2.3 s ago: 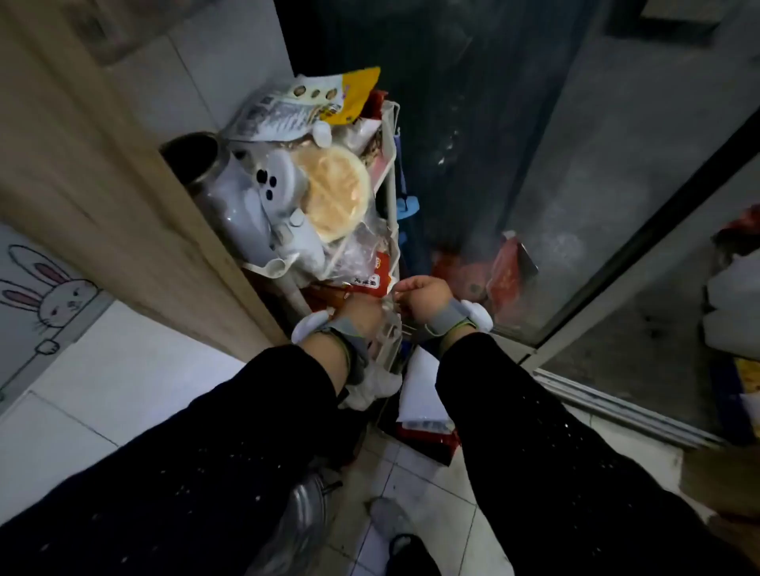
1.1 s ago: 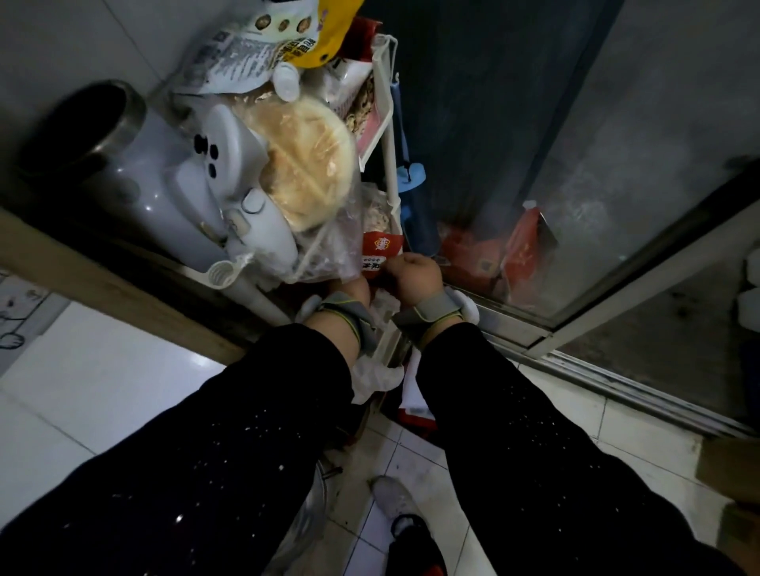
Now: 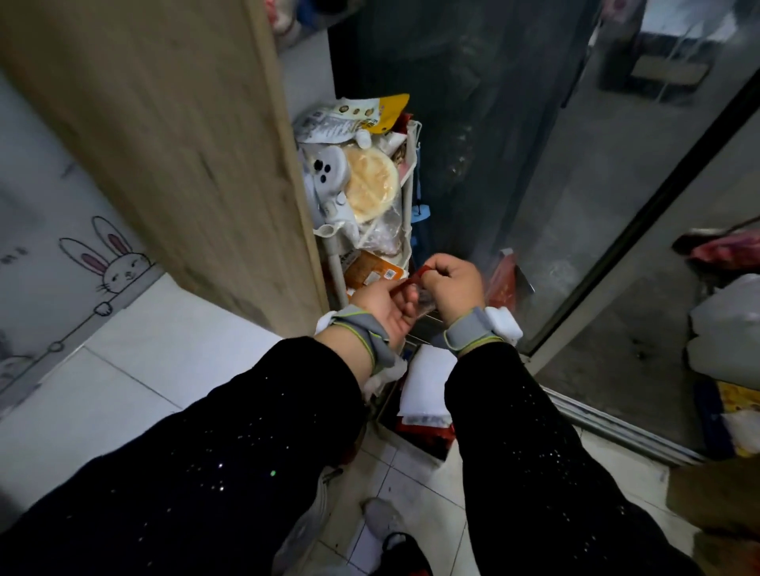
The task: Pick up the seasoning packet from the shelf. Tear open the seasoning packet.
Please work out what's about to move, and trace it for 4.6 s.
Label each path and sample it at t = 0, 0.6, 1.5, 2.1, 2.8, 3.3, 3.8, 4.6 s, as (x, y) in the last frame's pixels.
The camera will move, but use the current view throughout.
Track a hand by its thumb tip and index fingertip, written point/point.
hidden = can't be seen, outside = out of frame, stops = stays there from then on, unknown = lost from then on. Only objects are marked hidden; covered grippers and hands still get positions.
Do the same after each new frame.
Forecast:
red seasoning packet: (407, 283) (216, 326) outside outside outside outside outside outside
left hand: (403, 281)/(412, 286) (166, 277)/(198, 315) outside outside outside outside outside outside
right hand: (425, 279)/(417, 280) (212, 302)/(189, 307) outside outside outside outside outside outside

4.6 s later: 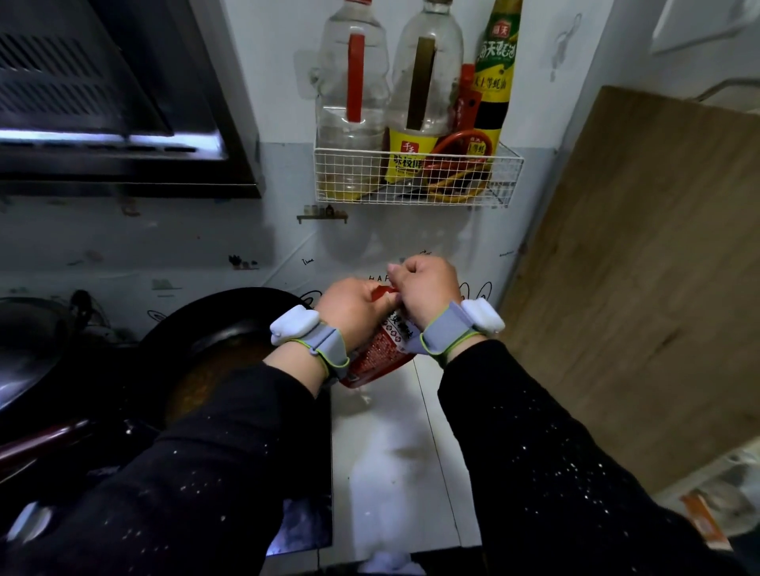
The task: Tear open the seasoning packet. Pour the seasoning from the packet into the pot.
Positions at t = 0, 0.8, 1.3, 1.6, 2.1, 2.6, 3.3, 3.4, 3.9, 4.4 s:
red seasoning packet: (382, 340) (390, 329) (372, 326) (371, 332) (365, 321) (376, 299) (375, 291) (374, 278) (346, 266) (252, 273)
left hand: (401, 295)/(377, 316) (405, 293)/(390, 297) (389, 289)/(381, 298) (385, 291)/(375, 304) (374, 280)/(362, 299) (337, 252)/(360, 295) (347, 313)/(351, 309) (344, 295)/(349, 294) (323, 257)/(340, 254) (230, 254)/(258, 257)
right hand: (389, 262)/(405, 288) (382, 298)/(399, 290) (390, 276)/(376, 261) (370, 278)/(367, 280) (379, 290)/(376, 284) (394, 252)/(390, 251) (398, 268)/(393, 258) (399, 267)/(394, 244) (394, 270)/(418, 216) (301, 288)/(307, 279)

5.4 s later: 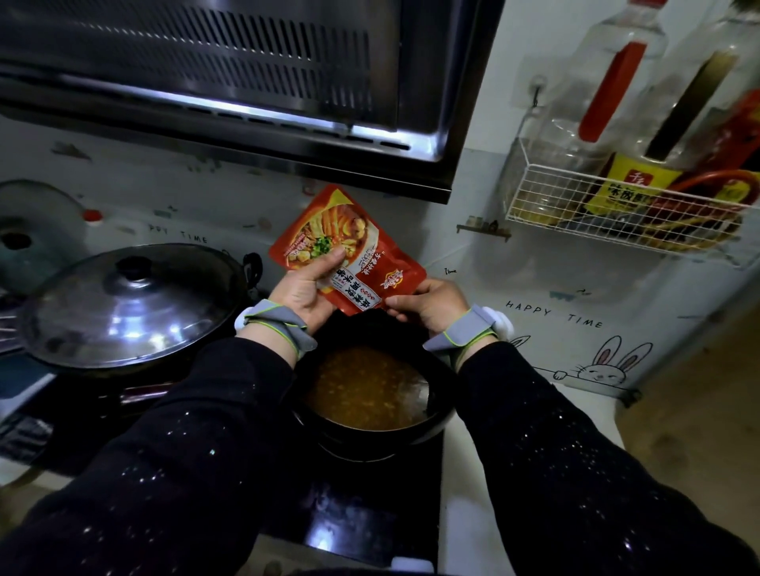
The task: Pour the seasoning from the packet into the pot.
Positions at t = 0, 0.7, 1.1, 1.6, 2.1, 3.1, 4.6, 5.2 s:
red seasoning packet: (346, 253) (350, 244) (351, 243) (356, 243) (361, 241) (357, 237) (343, 234) (344, 230)
left hand: (349, 255)/(350, 249) (344, 233)/(346, 238) (344, 233)/(347, 235) (340, 217)/(342, 227) (344, 249)/(346, 236) (347, 248)/(353, 238) (346, 277)/(345, 255) (356, 287)/(353, 257)
right hand: (383, 303)/(389, 296) (382, 299)/(391, 290) (382, 298)/(391, 289) (384, 298)/(394, 290) (389, 293)/(397, 285) (386, 289)/(396, 282) (383, 284)/(390, 271) (380, 284)/(388, 271)

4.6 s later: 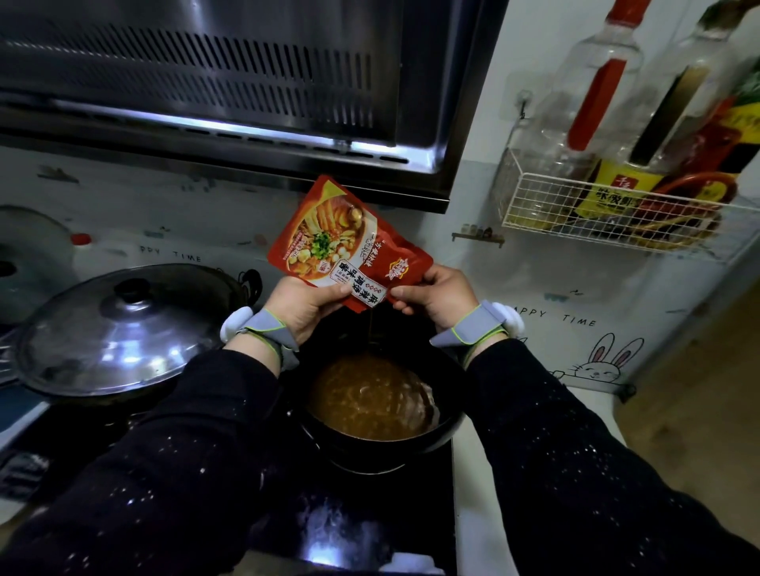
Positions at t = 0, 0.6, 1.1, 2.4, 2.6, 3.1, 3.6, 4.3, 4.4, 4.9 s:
red seasoning packet: (348, 247) (348, 243) (349, 239) (362, 256) (367, 261) (376, 262) (381, 267) (387, 271) stops
left hand: (352, 289)/(351, 268) (363, 298)/(359, 270) (367, 292)/(366, 264) (345, 240)/(318, 216) (362, 243)/(342, 233) (338, 236)/(343, 232) (379, 238)/(357, 233) (374, 226)/(366, 245) (374, 226)/(368, 245) (379, 237)/(372, 252)
right hand: (390, 294)/(395, 282) (386, 294)/(394, 282) (389, 292)/(402, 284) (404, 286)/(407, 274) (406, 289)/(413, 282) (408, 288)/(414, 279) (402, 287)/(408, 279) (403, 284)/(407, 274) stops

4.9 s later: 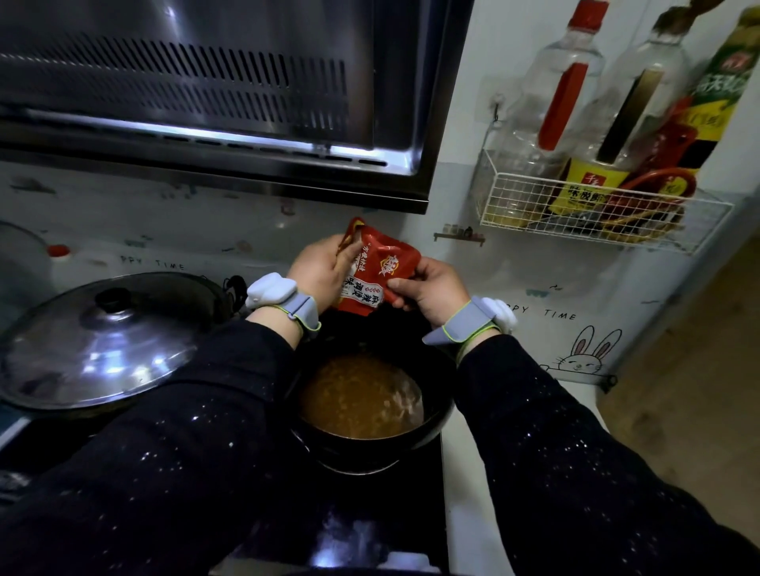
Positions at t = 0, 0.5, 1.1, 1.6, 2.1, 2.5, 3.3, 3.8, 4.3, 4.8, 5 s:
red seasoning packet: (373, 268) (375, 265) (377, 263) (378, 270) (375, 275) (377, 274) (375, 286) (368, 273) stops
left hand: (360, 238)/(355, 254) (352, 242)/(351, 245) (382, 252)/(371, 245) (382, 256)/(373, 266) (382, 257)/(371, 271) (380, 247)/(377, 256) (384, 249)/(381, 248) (366, 237)/(358, 238) (363, 236)/(356, 235) (377, 247)/(375, 257) (379, 262)/(373, 255)
right hand: (387, 284)/(392, 272) (384, 285)/(387, 270) (383, 283)/(387, 269) (387, 283)/(389, 267) (380, 288)/(386, 274) (381, 289)/(387, 275) (385, 250)/(386, 252) (402, 304)/(409, 279) (367, 287)/(387, 286) (381, 292)/(385, 271) (380, 287)/(381, 274)

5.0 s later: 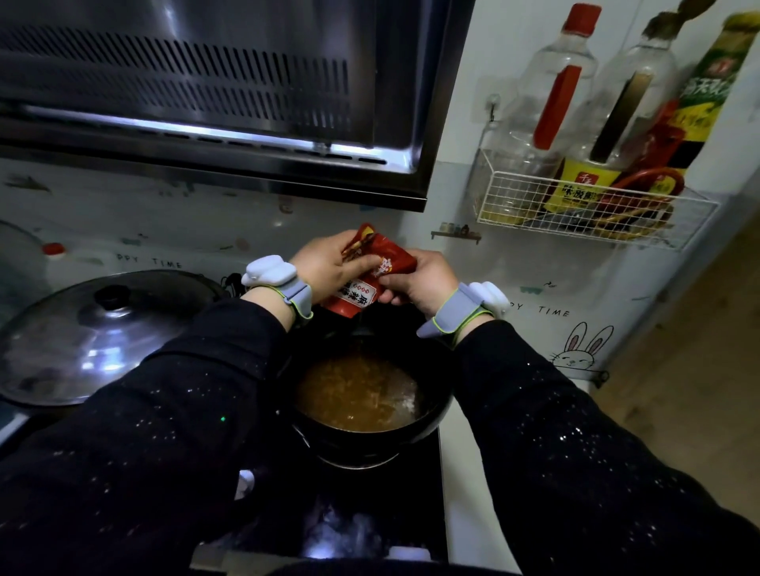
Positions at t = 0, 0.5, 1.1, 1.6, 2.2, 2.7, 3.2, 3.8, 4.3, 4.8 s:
red seasoning packet: (369, 267) (364, 256) (375, 254) (379, 254) (381, 259) (381, 266) stops
left hand: (380, 258)/(373, 251) (370, 262)/(353, 231) (364, 265)/(360, 261) (367, 267)/(353, 259) (369, 276)/(360, 268) (368, 278)/(363, 278) (373, 273)/(370, 264) (372, 272)/(366, 262) (373, 278)/(363, 269) (373, 281)/(357, 270)
right hand: (380, 283)/(381, 270) (385, 278)/(385, 270) (381, 273)/(386, 266) (381, 270)/(385, 265) (382, 271)/(388, 264) (378, 275)/(380, 261) (361, 253)/(377, 241) (368, 256)/(384, 254) (369, 263)/(382, 255) (368, 266)/(381, 257)

